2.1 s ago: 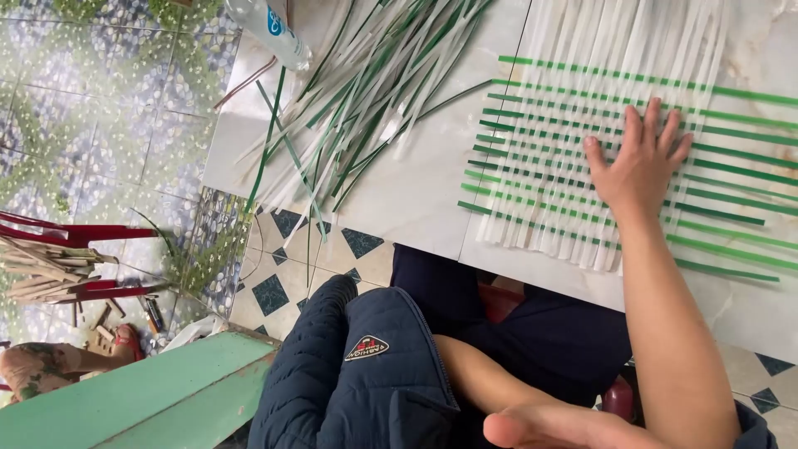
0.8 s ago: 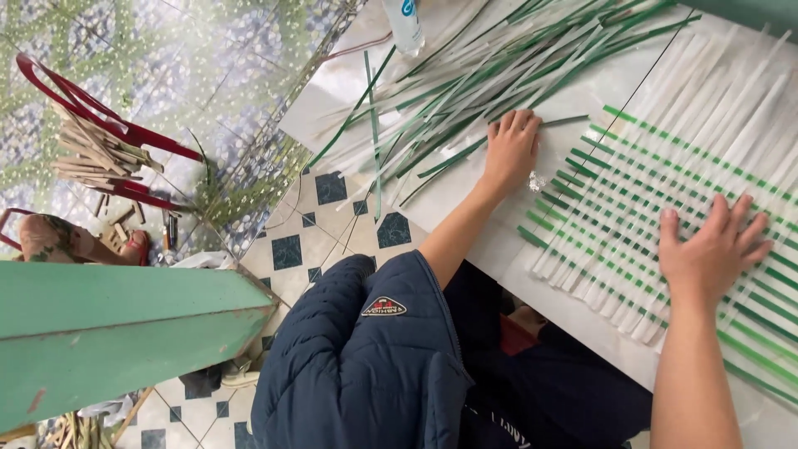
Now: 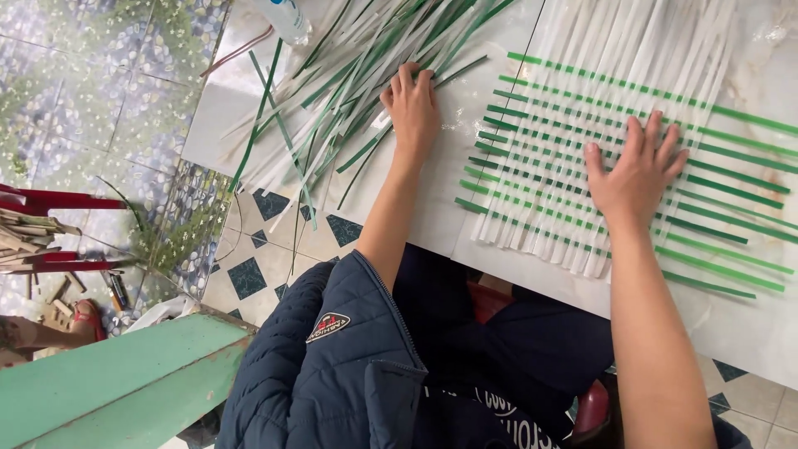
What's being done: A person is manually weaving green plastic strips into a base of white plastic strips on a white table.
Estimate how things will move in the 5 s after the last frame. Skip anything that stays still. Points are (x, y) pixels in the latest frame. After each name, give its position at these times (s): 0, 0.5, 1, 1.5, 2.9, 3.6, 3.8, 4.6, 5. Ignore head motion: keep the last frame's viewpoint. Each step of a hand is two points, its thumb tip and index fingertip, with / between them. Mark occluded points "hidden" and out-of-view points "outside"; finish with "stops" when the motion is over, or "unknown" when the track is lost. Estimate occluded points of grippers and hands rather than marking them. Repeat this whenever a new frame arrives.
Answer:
left hand: (424, 85)/(431, 77) (407, 112)/(419, 96) (408, 101)/(416, 95) (405, 93)/(402, 82) (387, 70)/(391, 66) (383, 103)/(386, 109) (371, 117)/(378, 119) (407, 68)/(415, 69) (396, 62)/(402, 65)

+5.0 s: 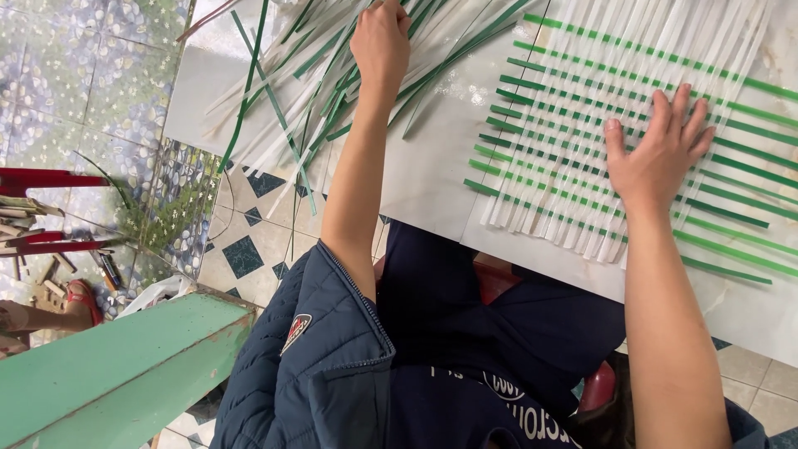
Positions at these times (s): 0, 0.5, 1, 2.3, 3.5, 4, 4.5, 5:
green plastic strip: (414, 15) (474, 25) (675, 151) (726, 40) hidden hidden hidden hidden
left hand: (392, 23)/(400, 27) (451, 90)/(451, 97) (594, 216)/(590, 219) (567, 218)/(583, 176) (557, 217)/(563, 188) (542, 214)/(559, 180) (446, 120)/(452, 106) (358, 34)/(368, 43)
right hand: (613, 119)/(654, 95) (615, 119)/(657, 95) (645, 177)/(627, 180) (754, 46)/(741, 38) (483, 91)/(476, 83) (456, 48)/(462, 43) (601, 85)/(586, 76) (624, 144)/(652, 121)

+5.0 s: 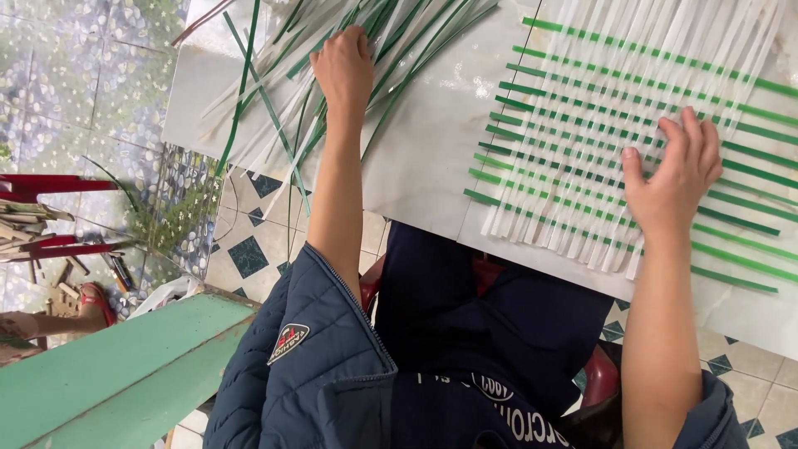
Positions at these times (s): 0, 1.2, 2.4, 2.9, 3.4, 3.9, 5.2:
long green plastic strip: hidden hidden hidden (309, 106) (479, 44) (620, 97) outside
left hand: (354, 41)/(364, 50) (336, 38)/(345, 39) (348, 38)/(345, 40) (331, 66)/(334, 65) (468, 56)/(493, 68) (627, 101)/(625, 108) outside/(787, 54)
right hand: (629, 151)/(658, 127) (627, 149)/(655, 126) (627, 148)/(655, 126) (627, 149)/(655, 127) (634, 151)/(660, 128) (636, 231)/(621, 228) (738, 197)/(758, 181)

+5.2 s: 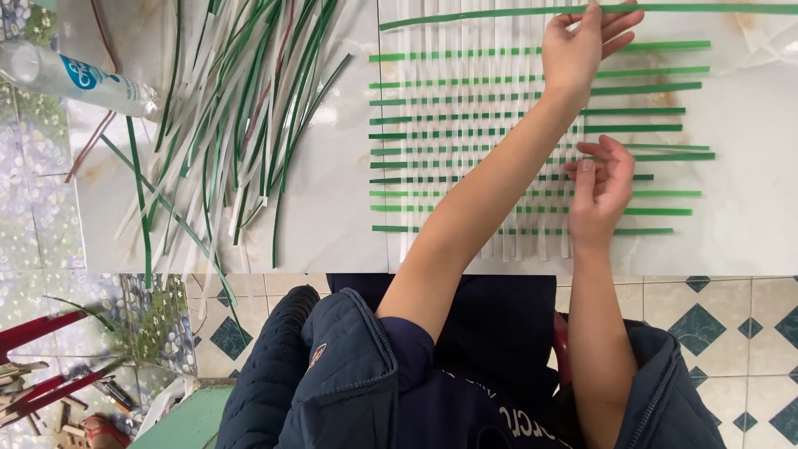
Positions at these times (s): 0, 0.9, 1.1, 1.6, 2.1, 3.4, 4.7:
long green plastic strip: (598, 9) (575, 92) (655, 84) (683, 24) outside (566, 15) outside
left hand: (594, 5)/(591, 14) (557, 103)/(547, 113) (503, 192)/(505, 162) (465, 211)/(482, 176) (470, 219)/(488, 170) (508, 191)/(490, 172) (480, 58)/(458, 11)
right hand: (588, 159)/(600, 139) (604, 103)/(581, 88) (663, 85)/(636, 71) (676, 21)/(662, 38) outside/(628, 4) (575, 5)/(586, 24) (510, 35)/(514, 9)

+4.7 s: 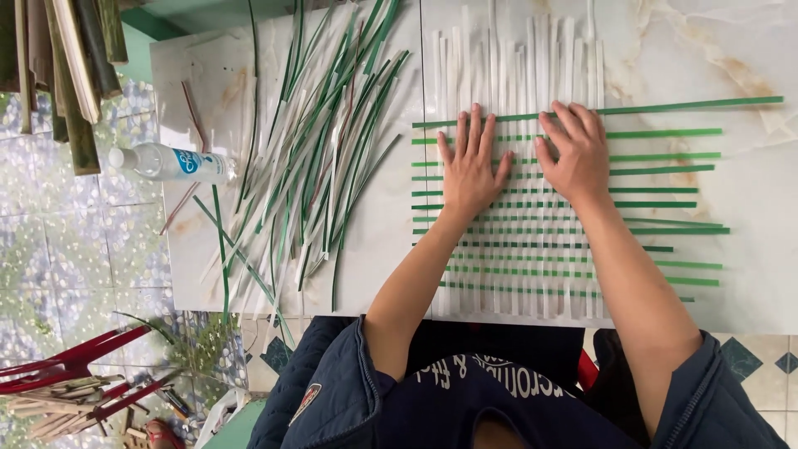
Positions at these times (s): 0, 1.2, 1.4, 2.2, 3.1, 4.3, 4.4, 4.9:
long green plastic strip: (598, 111) (597, 116) (596, 120) (597, 126) (595, 126) (592, 130) (592, 130) (571, 162)
left hand: (512, 154)/(492, 115) (492, 149)/(474, 118) (481, 148)/(479, 123) (466, 133)/(477, 129) (474, 130)/(472, 128) (471, 121)/(473, 129) (473, 122)/(473, 129) (496, 132)/(494, 136)
right hand: (538, 137)/(541, 116) (542, 138)/(546, 116) (543, 139)/(546, 119) (542, 140)/(540, 125) (544, 140)/(539, 124) (542, 140)/(536, 124) (543, 138)/(536, 122) (516, 129)/(517, 128)

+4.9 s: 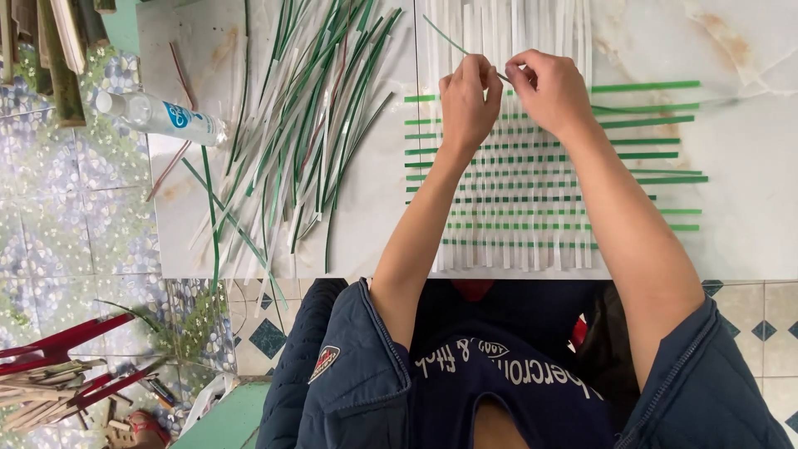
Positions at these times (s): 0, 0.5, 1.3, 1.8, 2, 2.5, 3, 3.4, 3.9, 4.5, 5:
long green plastic strip: (561, 100) (575, 145) (568, 237) (564, 248) (569, 250) (580, 260) (569, 242) (579, 227) (574, 227) stops
left hand: (489, 72)/(487, 76) (499, 87)/(489, 83) (515, 211)/(521, 206) (518, 208)/(515, 211) (523, 211)/(523, 219) (541, 219)/(537, 228) (524, 198)/(528, 204) (543, 190)/(548, 185) (539, 186)/(547, 185) (538, 188)/(546, 189) (530, 188)/(544, 196)
right hand: (508, 69)/(509, 69) (513, 95)/(514, 102) (535, 207)/(526, 209) (541, 218)/(535, 216) (544, 218)/(538, 226) (559, 224)/(556, 242) (558, 204)/(555, 225) (565, 190)/(564, 209) (564, 191)/(560, 211) (562, 191)/(558, 211) (557, 192)/(552, 212)

